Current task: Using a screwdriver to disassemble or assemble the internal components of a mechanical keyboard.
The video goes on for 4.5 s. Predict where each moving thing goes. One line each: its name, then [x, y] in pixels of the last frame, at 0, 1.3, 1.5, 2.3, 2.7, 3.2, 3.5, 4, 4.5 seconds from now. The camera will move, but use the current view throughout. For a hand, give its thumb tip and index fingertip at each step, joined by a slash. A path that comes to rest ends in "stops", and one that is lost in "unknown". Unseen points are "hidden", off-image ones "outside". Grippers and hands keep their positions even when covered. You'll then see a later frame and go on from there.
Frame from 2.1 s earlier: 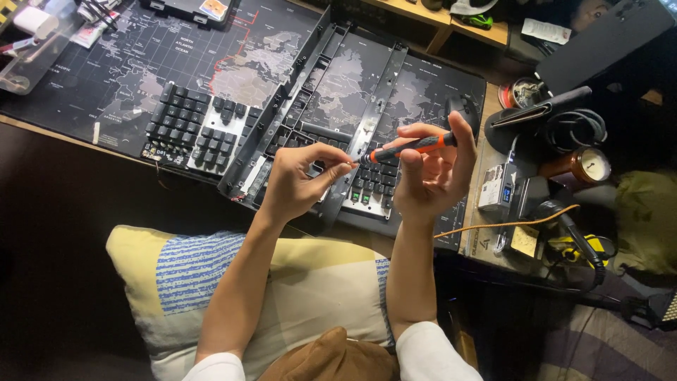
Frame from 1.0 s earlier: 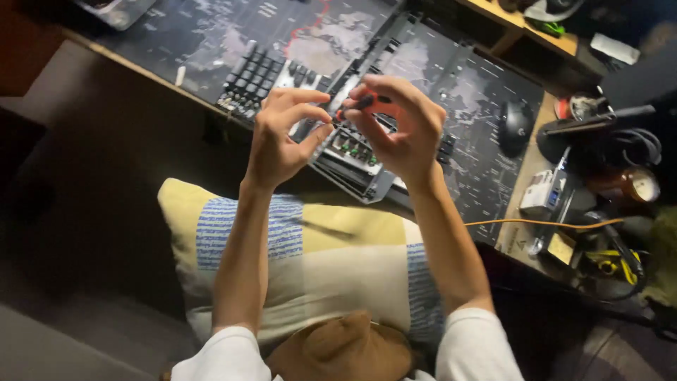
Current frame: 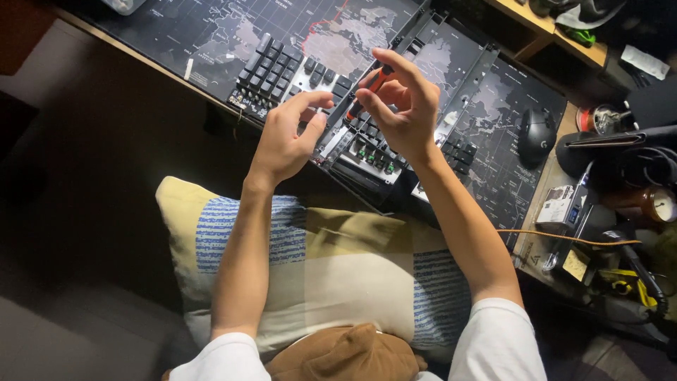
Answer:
orange and black screwdriver: [368, 90] [358, 99] [358, 103] [356, 108] [358, 109] [349, 115] [347, 112] [358, 107] [353, 104]
left hand: [320, 116]/[333, 98] [329, 130]/[339, 112] [330, 140]/[342, 109] [332, 138]/[342, 127] [328, 132]/[339, 129] [331, 127]/[336, 129] [330, 131]/[337, 127] [339, 124]/[336, 127] [340, 125]/[336, 126]
right hand: [359, 97]/[376, 56] [350, 104]/[360, 70] [351, 107]/[361, 70] [345, 110]/[350, 82] [344, 109]/[347, 80] [339, 116]/[339, 92] [340, 120]/[338, 92] [350, 110]/[353, 78] [352, 111]/[349, 82]

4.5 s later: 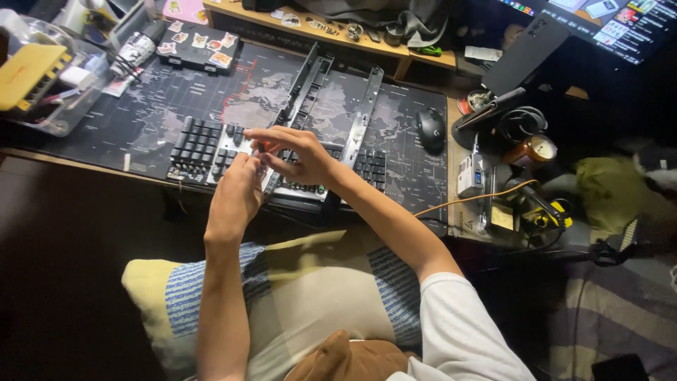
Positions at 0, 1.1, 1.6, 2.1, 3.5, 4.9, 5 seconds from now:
left hand: [262, 169]/[260, 171] [265, 172]/[263, 169] [264, 171]/[263, 169] [265, 173]/[264, 170] [257, 180]/[252, 167] [253, 179]/[246, 171] [253, 180]/[247, 171]
right hand: [260, 152]/[246, 131] [264, 158]/[253, 127] [267, 155]/[253, 130] [267, 154]/[254, 132] [245, 109]/[254, 138] [233, 127]/[252, 147] [235, 122]/[249, 143]

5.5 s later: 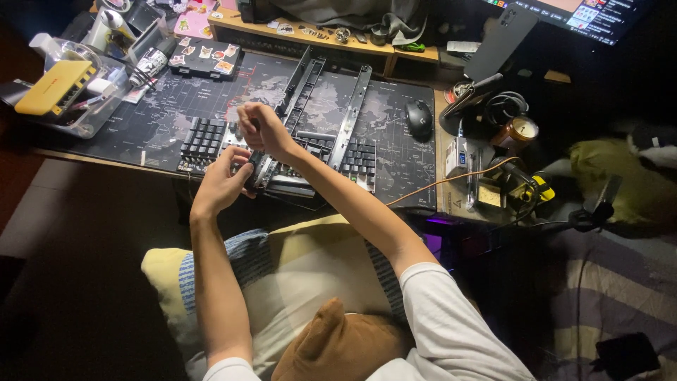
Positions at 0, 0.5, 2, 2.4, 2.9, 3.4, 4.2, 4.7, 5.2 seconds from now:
left hand: [250, 165]/[248, 155] [249, 162]/[248, 152] [255, 162]/[252, 150] [253, 162]/[252, 150] [257, 160]/[255, 149] [257, 160]/[256, 150] [259, 156]/[257, 146] stops
right hand: [244, 103]/[254, 124] [243, 124]/[239, 123] [269, 143]/[267, 141] [267, 145]/[262, 140] [265, 146]/[264, 139] [271, 141]/[268, 140] [268, 139]/[263, 130] stops

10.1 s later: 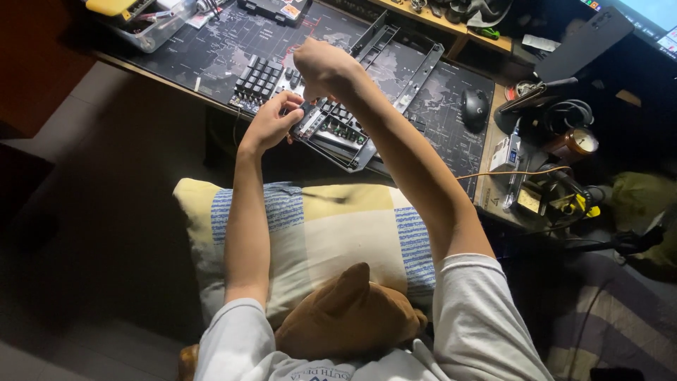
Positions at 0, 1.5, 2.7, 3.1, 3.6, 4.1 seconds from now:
orange and black screwdriver: [306, 95] [307, 98] [302, 96] [305, 80] [308, 77] [303, 88]
right hand: [317, 91]/[320, 89] [317, 93]/[320, 92] [315, 76]/[309, 90] [303, 83]/[297, 57] [291, 61]/[293, 68] [296, 58]/[309, 76]

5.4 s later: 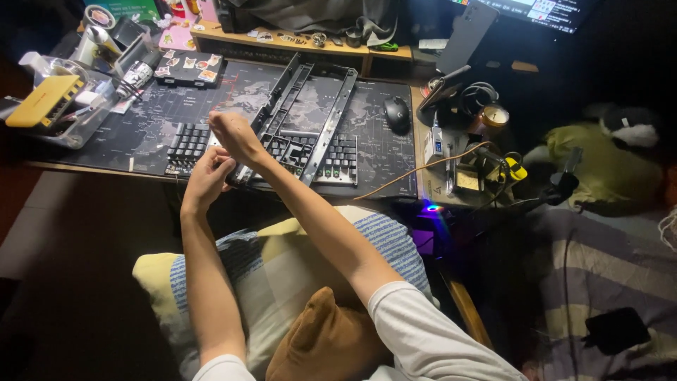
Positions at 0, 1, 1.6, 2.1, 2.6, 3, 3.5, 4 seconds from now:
right hand: [208, 114]/[219, 136] [223, 100]/[227, 128] [229, 107]/[220, 122] [226, 109]/[225, 133] [207, 119]/[226, 135] [214, 110]/[230, 126] [201, 134]/[201, 136] [224, 103]/[236, 128]

